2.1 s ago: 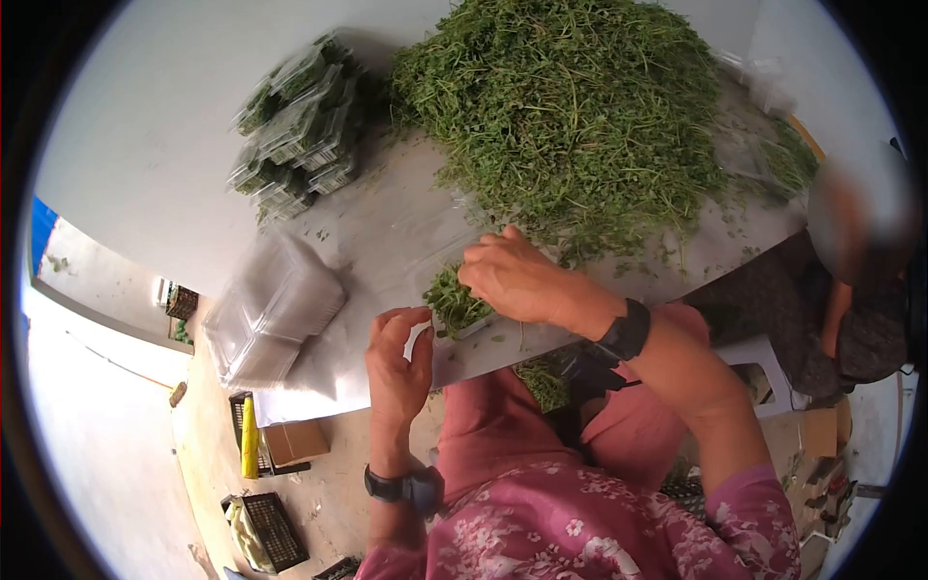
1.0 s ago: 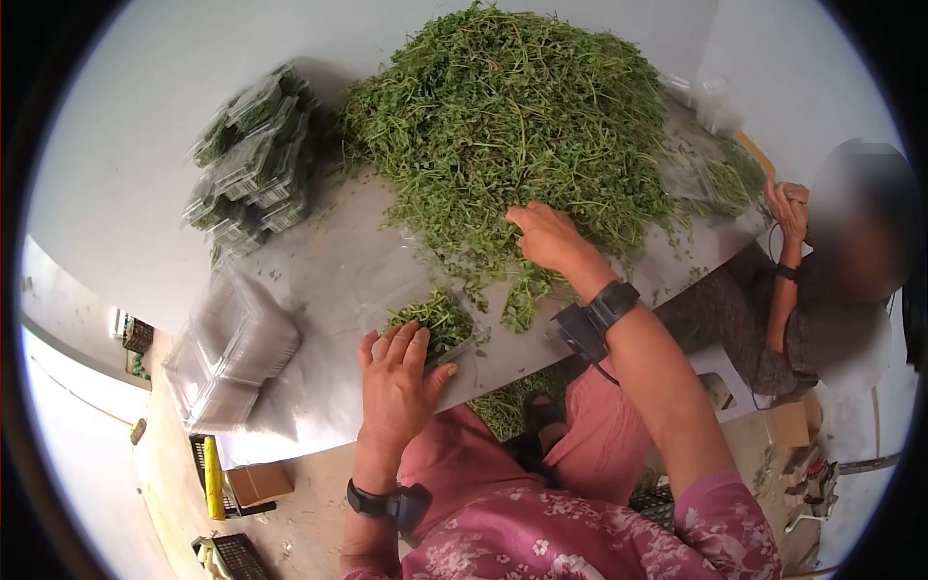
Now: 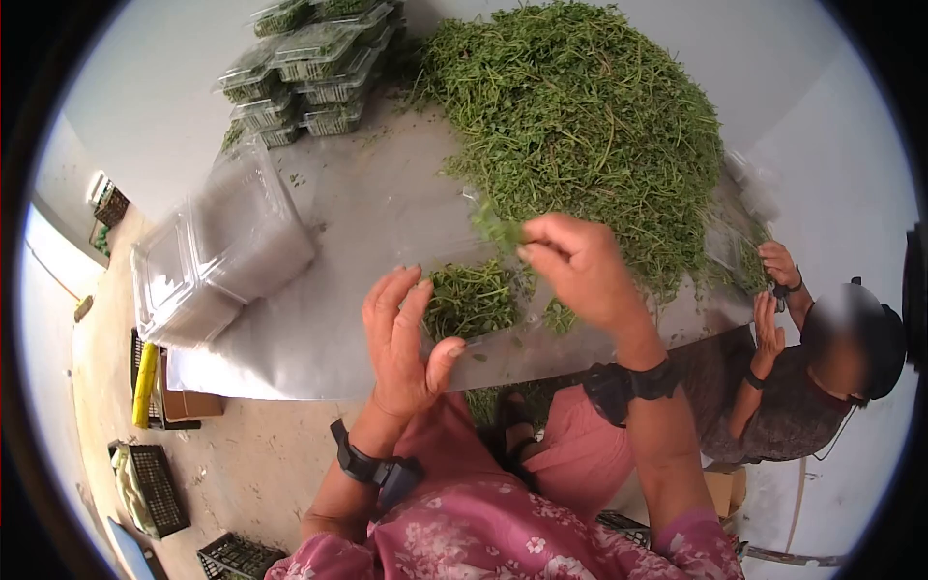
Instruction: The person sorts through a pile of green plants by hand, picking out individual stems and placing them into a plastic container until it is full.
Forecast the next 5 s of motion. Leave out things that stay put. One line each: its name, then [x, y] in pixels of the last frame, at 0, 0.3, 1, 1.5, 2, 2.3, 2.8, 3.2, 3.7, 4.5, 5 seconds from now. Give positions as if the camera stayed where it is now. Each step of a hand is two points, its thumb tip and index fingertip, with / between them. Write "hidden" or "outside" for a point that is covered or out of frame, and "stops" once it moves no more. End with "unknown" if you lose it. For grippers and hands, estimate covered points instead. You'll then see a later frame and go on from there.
leafy green sprig: [497, 229] [478, 273] hidden hidden hidden hidden hidden hidden hidden hidden hidden
small green sprig: hidden hidden hidden hidden [591, 277] [507, 257] [481, 276] hidden hidden hidden hidden
long curved green stem: hidden hidden hidden hidden hidden hidden hidden hidden hidden [650, 263] [641, 242]
left hand: [467, 340]/[427, 282] [449, 317]/[422, 275] [463, 326]/[445, 291] [466, 327]/[449, 296] [459, 324]/[445, 295] [447, 320]/[419, 278] [453, 326]/[436, 283] [477, 332]/[459, 299] [472, 331]/[456, 302] stops
right hand: [525, 250]/[525, 241] [503, 262]/[502, 251] [599, 271]/[590, 256] [586, 303]/[561, 283] [596, 275]/[595, 268] [526, 263]/[522, 247] [503, 284]/[497, 269] [513, 289]/[504, 274] [662, 281]/[674, 280] [651, 265]/[653, 263] [650, 256]/[646, 249]

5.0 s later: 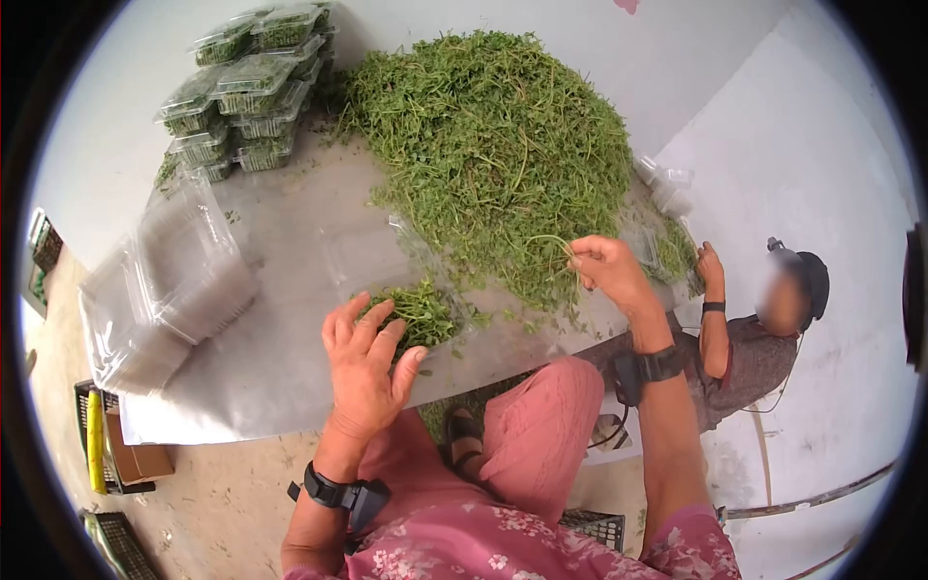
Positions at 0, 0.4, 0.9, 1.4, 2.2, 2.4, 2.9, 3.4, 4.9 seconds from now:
long curved green stem: [561, 248] [506, 258] [471, 298] [493, 317] [498, 318] [496, 323] [526, 391] hidden hidden
left hand: [420, 350]/[399, 323] [405, 336]/[389, 293] [420, 295]/[430, 274] [412, 245]/[423, 265] [460, 317]/[455, 315] [469, 331]/[467, 326] [406, 320]/[408, 306] [447, 354]/[440, 319] [440, 354]/[443, 322]
right hand: [570, 260]/[566, 254] [517, 263]/[502, 258] [457, 281]/[442, 277] [473, 290]/[466, 274] [489, 282]/[478, 271] [486, 299]/[477, 288] [502, 382]/[494, 378] [581, 256]/[581, 256] [538, 269]/[548, 275]

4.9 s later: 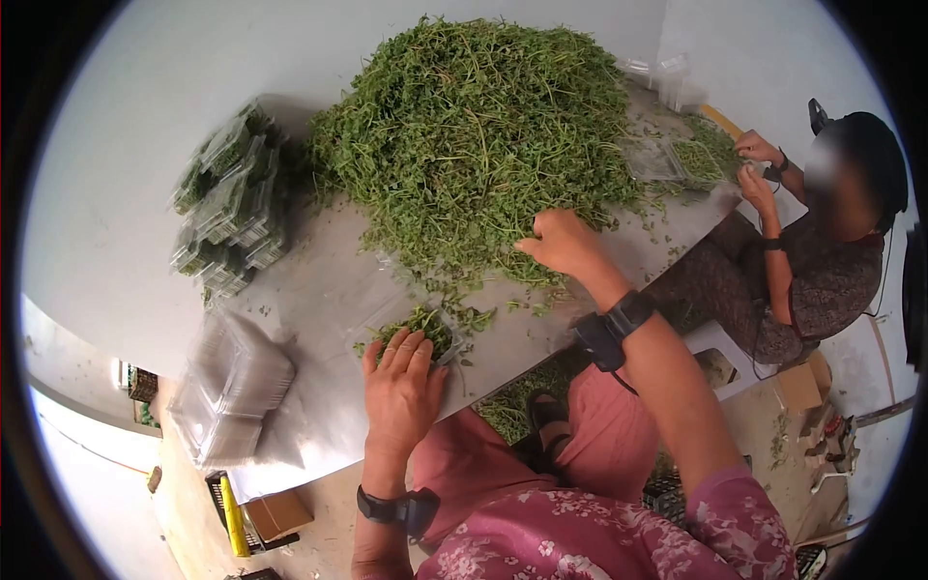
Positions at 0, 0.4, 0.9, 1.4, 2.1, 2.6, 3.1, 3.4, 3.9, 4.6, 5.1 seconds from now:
thin green sprig: hidden hidden hidden [447, 249] [405, 330] [395, 333] hidden hidden hidden hidden hidden
leafy green sprig: hidden hidden hidden hidden hidden hidden hidden hidden hidden [569, 230] [512, 227]
left hand: [439, 370]/[429, 342] [438, 371]/[428, 343] [437, 372]/[427, 342] [425, 356]/[406, 320] [385, 346]/[387, 336] [303, 334]/[325, 339] [354, 332]/[358, 332] [391, 343]/[385, 325] [443, 374]/[413, 333] [434, 374]/[416, 332] [435, 374]/[414, 333]
right hand: [534, 242]/[548, 244] [535, 214]/[547, 223] [511, 237]/[520, 240] [466, 263]/[467, 259] [424, 328]/[419, 321] [405, 322]/[401, 316] [414, 296]/[408, 283] [457, 237]/[453, 230] [569, 227]/[566, 220] [565, 226]/[562, 218] [513, 219]/[507, 211]

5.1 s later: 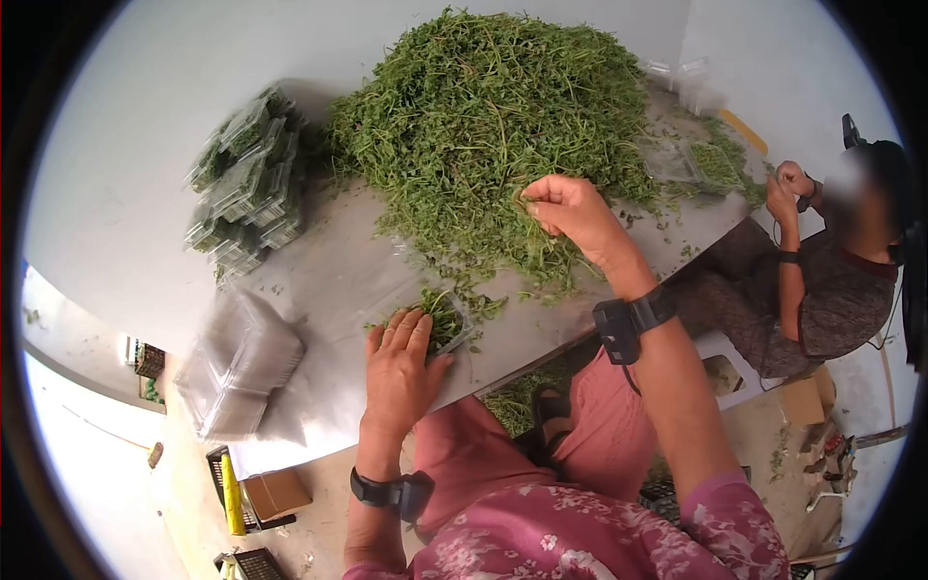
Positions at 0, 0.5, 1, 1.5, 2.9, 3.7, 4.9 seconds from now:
leafy green sprig: [528, 217] [466, 261] [464, 258] [468, 255] [432, 295] [431, 292] hidden
left hand: [443, 359]/[425, 317] [441, 325]/[421, 282] [423, 284]/[423, 279] [400, 290]/[403, 286] [403, 308]/[406, 305] [402, 306]/[405, 302] [479, 455]/[478, 439]
right hand: [529, 209]/[523, 201] [479, 245]/[472, 240] [480, 246]/[477, 241] [483, 241]/[472, 232] [451, 290]/[441, 280] [448, 286]/[443, 277] [475, 211]/[469, 217]

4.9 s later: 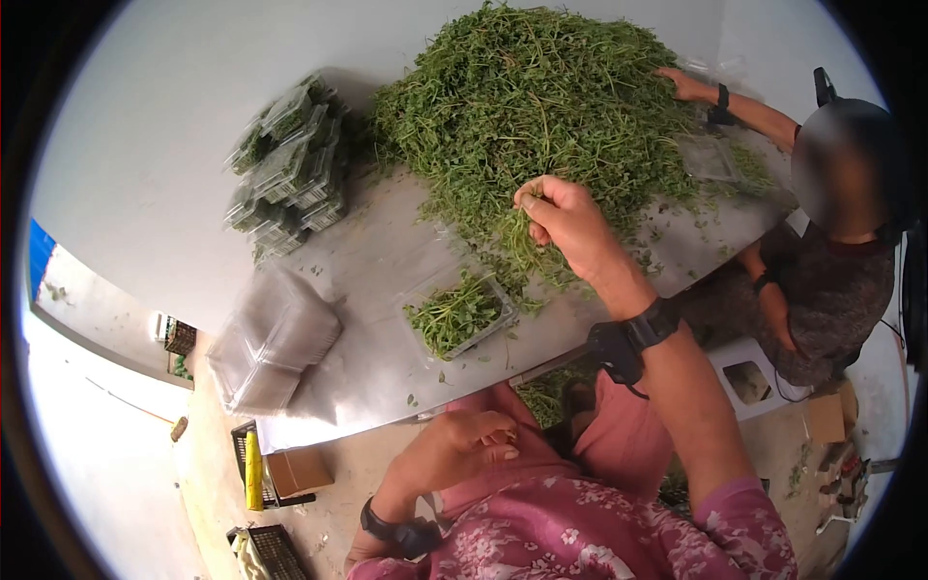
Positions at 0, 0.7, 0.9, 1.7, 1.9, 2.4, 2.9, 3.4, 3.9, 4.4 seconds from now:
small bunch of green stems: [521, 232] [485, 277] [489, 284] hidden hidden hidden hidden hidden hidden hidden
pale green stem: hidden hidden hidden [485, 274] [487, 268] [494, 211] [469, 273] [469, 276] [478, 245] [475, 245]
left hand: [509, 440]/[509, 424] [439, 346]/[433, 322] [476, 340]/[463, 301] [478, 349]/[461, 300] [476, 350]/[460, 300] [475, 351]/[460, 303] [446, 303]/[446, 282] [447, 301]/[451, 287] [390, 279]/[399, 274] [406, 318]/[407, 304]
right hand: [519, 198]/[512, 204] [496, 259]/[488, 248] [519, 274]/[505, 263] [503, 262]/[503, 259] [507, 247]/[507, 244] [531, 211]/[534, 207] [493, 262]/[492, 256] [487, 271]/[488, 267] [493, 248]/[494, 241] [488, 246]/[492, 240]

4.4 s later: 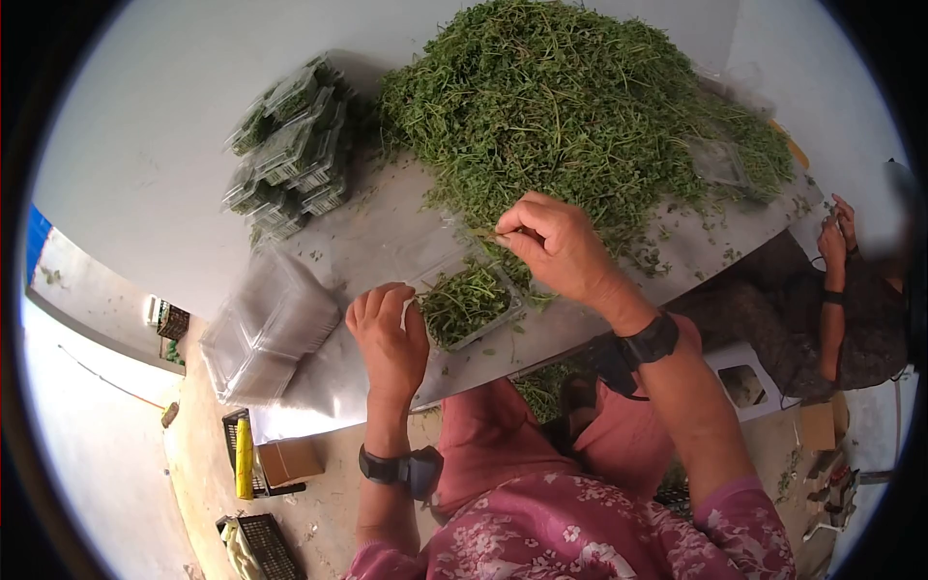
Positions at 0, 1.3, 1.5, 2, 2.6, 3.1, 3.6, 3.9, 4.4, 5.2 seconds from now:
pale green stem: [489, 235] [494, 237] [481, 249] [482, 252] [487, 258] [487, 261] [487, 266] [487, 266] [487, 266] [489, 249]
left hand: [411, 308]/[413, 293] [407, 287]/[405, 292] [430, 291]/[428, 289] [470, 313]/[459, 283] [473, 308]/[469, 294] [473, 306]/[465, 297] [471, 303]/[460, 298] [471, 301]/[459, 297] [467, 297]/[459, 288] [499, 321]/[479, 294]
right hand: [502, 237]/[507, 231] [510, 236]/[507, 230] [501, 246]/[497, 242] [505, 245]/[500, 241] [505, 252]/[501, 246] [505, 256]/[501, 250] [504, 261]/[500, 256] [505, 261]/[499, 255] [505, 262]/[499, 257] [516, 248]/[511, 242]

